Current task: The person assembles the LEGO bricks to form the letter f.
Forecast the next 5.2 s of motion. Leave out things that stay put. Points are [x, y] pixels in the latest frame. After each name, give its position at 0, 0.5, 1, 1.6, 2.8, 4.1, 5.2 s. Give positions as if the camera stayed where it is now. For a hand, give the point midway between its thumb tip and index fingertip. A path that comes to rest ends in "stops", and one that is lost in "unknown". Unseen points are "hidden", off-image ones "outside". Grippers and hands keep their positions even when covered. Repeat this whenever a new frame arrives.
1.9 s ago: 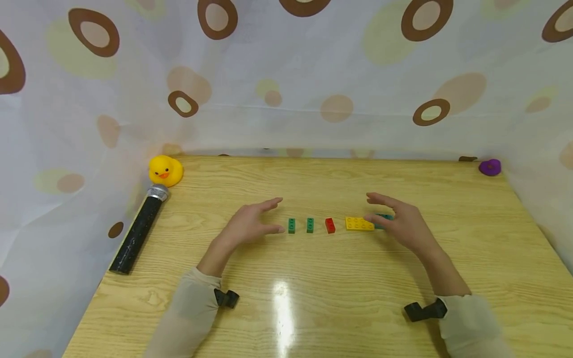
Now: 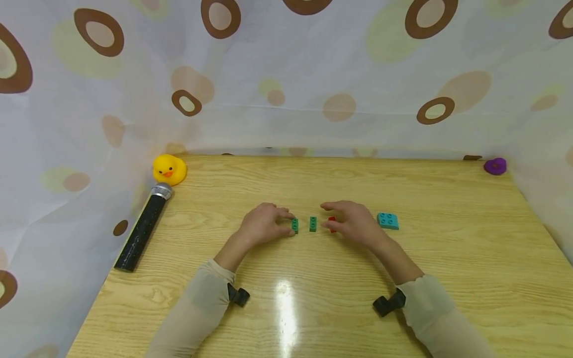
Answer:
green LEGO brick: [312, 224] [312, 224] [313, 224] [313, 224] [321, 214] [312, 220] [306, 223]
right hand: [327, 213] [322, 217] [320, 221] [318, 222] [326, 212] [318, 218] [312, 220]

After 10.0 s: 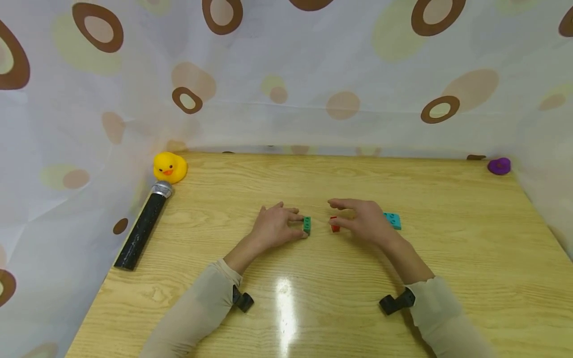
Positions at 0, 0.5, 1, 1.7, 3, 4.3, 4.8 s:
long yellow LEGO brick: [366, 223] [366, 223] [366, 223] [364, 222] [361, 214] [332, 212] [325, 216]
right hand: [335, 211] [362, 209] [380, 215] [371, 220] [369, 215] [341, 212] [334, 215]

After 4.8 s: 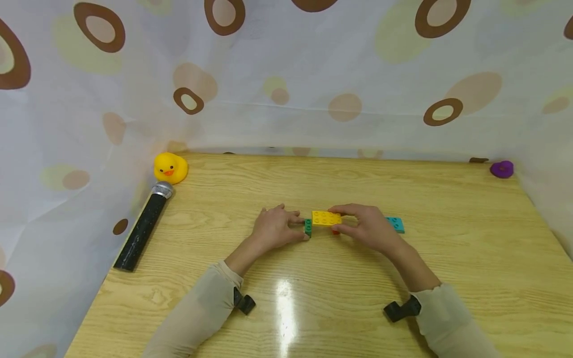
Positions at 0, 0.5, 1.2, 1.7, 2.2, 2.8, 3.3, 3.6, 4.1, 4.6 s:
long yellow LEGO brick: [327, 218] [319, 221] [315, 223] stops
right hand: [335, 217] [328, 221] stops

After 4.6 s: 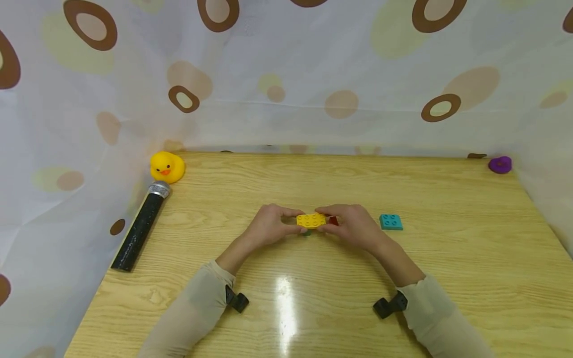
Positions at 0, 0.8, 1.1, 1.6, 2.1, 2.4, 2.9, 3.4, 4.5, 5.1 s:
red LEGO brick: [333, 221] [333, 221] [333, 221] [333, 221] [333, 221] [333, 221] [333, 221] [333, 225] [343, 211] [332, 207]
right hand: [323, 218] [364, 206] [380, 204] [378, 210] [358, 214] [348, 216] [342, 219] [338, 221] [347, 208] [336, 205]

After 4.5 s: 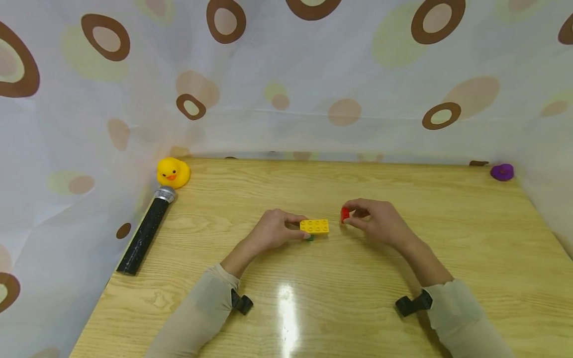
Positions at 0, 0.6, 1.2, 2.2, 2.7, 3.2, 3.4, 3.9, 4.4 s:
red LEGO brick: [345, 215] [334, 211] [319, 215] [313, 222] stops
right hand: [349, 213] [338, 210] [323, 214] [317, 220] [317, 222] [316, 224] [316, 224] [317, 224] [324, 218]

